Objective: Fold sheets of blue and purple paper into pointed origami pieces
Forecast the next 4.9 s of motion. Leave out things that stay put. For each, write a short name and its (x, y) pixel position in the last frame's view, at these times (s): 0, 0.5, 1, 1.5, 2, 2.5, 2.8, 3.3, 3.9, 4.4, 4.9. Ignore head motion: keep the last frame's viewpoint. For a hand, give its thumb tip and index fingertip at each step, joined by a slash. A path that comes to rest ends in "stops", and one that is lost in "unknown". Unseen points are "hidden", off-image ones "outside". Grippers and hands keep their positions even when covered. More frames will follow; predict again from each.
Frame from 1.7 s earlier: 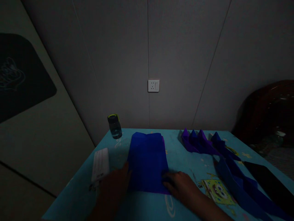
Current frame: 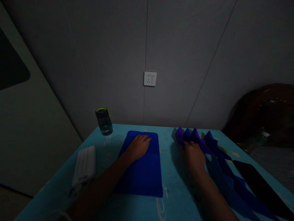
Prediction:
purple origami paper: (181, 138) (171, 138) (144, 144) (155, 152) (158, 155) (155, 150) (154, 153) (149, 158) (152, 154) (150, 154) (155, 158)
left hand: (149, 144)/(152, 140) (147, 153)/(150, 143) (146, 152)/(146, 140) (153, 164)/(153, 144) (154, 167)/(156, 147) (151, 161)/(155, 148) (149, 159)/(154, 149) (148, 155)/(147, 154) (147, 153)/(148, 153) (144, 154)/(148, 153) (151, 156)/(151, 166)
right hand: (183, 146)/(183, 144) (174, 146)/(174, 144) (157, 158)/(151, 155) (159, 151)/(163, 150) (160, 151)/(166, 154) (157, 155)/(160, 150) (159, 153)/(160, 153) (153, 161)/(156, 163) (159, 154)/(160, 156) (162, 153)/(160, 149) (159, 153)/(164, 152)

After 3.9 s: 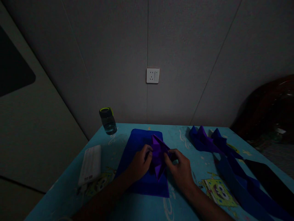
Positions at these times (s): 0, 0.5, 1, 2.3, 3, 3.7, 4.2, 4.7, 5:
purple origami paper: (158, 156) (157, 156) (161, 162) (157, 158) (160, 159) (161, 150) (154, 143) (159, 140) (163, 140)
left hand: (152, 152)/(153, 153) (149, 153)/(152, 153) (157, 156)/(157, 165) unknown
right hand: (164, 154)/(166, 155) (167, 153)/(165, 148) (165, 153)/(169, 151) (168, 157)/(165, 157) (176, 146)/(175, 154) (193, 137)/(188, 140) (184, 150)/(181, 134) (194, 135)/(194, 133) (203, 134)/(203, 132)

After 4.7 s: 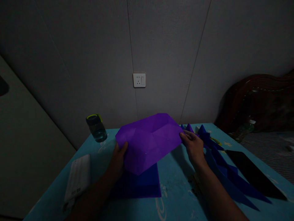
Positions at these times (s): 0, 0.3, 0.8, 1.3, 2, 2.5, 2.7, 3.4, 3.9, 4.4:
purple origami paper: (149, 141) (152, 141) (151, 145) (147, 141) (145, 147) (135, 161) (138, 168) (136, 163) (135, 163) (133, 163)
left hand: (128, 142)/(125, 137) (130, 143)/(127, 136) (130, 144)/(127, 136) (127, 143)/(123, 135) (124, 141)/(128, 145) (112, 174)/(111, 159) (114, 183)/(117, 169) (113, 175)/(113, 169) (125, 146)/(124, 145) (128, 134)/(129, 133)
right hand: (180, 133)/(181, 131) (187, 131)/(188, 130) (187, 131)/(185, 130) (184, 131)/(183, 128) (164, 146)/(162, 143) (159, 181)/(157, 148) (160, 189)/(158, 150) (154, 185)/(150, 170) (149, 188)/(144, 179) (147, 189)/(144, 182)

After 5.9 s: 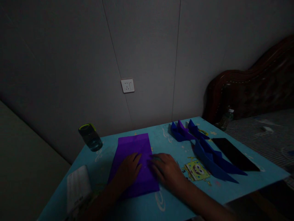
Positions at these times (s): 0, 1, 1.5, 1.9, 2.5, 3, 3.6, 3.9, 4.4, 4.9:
blue origami paper: (176, 133) (159, 138) (152, 144) (145, 144) (143, 157) (149, 159) (150, 154) (150, 160) (144, 164) (147, 160)
white power bank: (79, 189) (69, 184) (75, 185) (76, 190) stops
left hand: (140, 165)/(142, 156) (98, 178)/(93, 169) (79, 200)/(85, 179) (134, 166)/(134, 153) (138, 154)/(134, 139) (140, 157)/(137, 143) (145, 165)/(146, 161) (141, 163)/(146, 161) (139, 166)/(140, 160) (140, 160)/(141, 158)
right hand: (155, 165)/(151, 159) (163, 146)/(164, 143) (158, 152)/(158, 149) (153, 158)/(151, 156) (152, 155)/(148, 154) (152, 153)/(152, 150) (153, 154)/(153, 149) (151, 155)/(153, 151) (148, 157)/(146, 153) (153, 151)/(154, 153)

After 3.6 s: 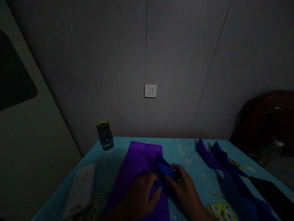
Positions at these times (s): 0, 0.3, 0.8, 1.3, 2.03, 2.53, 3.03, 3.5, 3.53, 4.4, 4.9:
blue origami paper: (164, 174) (165, 182) (156, 184) (160, 181) (167, 180) (170, 173) (164, 179) (162, 169) (161, 168) (159, 157) (166, 163)
left hand: (157, 187)/(159, 181) (153, 181)/(159, 181) (149, 183)/(151, 177) (152, 177)/(153, 175) (157, 184)/(160, 169) (150, 169)/(153, 174) (148, 171)/(145, 182) (137, 156)/(140, 160) (136, 154)/(139, 158) (134, 154)/(136, 156) (147, 167)/(141, 180)
right hand: (167, 175)/(168, 167) (166, 176)/(168, 171) (163, 178)/(160, 171) (170, 172)/(170, 173) (169, 172)/(174, 168) (184, 163)/(178, 165) (176, 165)/(173, 175) (187, 156)/(185, 163) (188, 156)/(186, 162) (191, 158)/(190, 157) (198, 152)/(194, 155)

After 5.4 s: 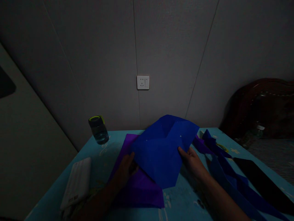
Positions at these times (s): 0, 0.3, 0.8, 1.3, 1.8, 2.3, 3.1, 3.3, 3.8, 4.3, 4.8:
blue origami paper: (163, 149) (166, 149) (157, 140) (151, 150) (151, 171) (157, 175) (141, 165) (140, 165) (136, 171) (136, 169) (142, 165)
left hand: (133, 150)/(134, 167) (140, 152)/(142, 155) (134, 149)/(136, 149) (119, 142)/(130, 147) (125, 141)/(126, 143) (125, 142)/(125, 150) (115, 138)/(119, 141) (122, 141)/(124, 146) (124, 153)/(122, 149) (124, 155)/(120, 158) (132, 155)/(130, 148)
right hand: (178, 147)/(176, 143) (181, 144)/(179, 140) (168, 160)/(165, 156) (174, 165)/(174, 172) (175, 177)/(171, 179) (174, 167)/(172, 172) (157, 163)/(154, 155) (156, 166)/(159, 151) (156, 171)/(155, 162) (156, 170)/(155, 159) (166, 163)/(160, 154)

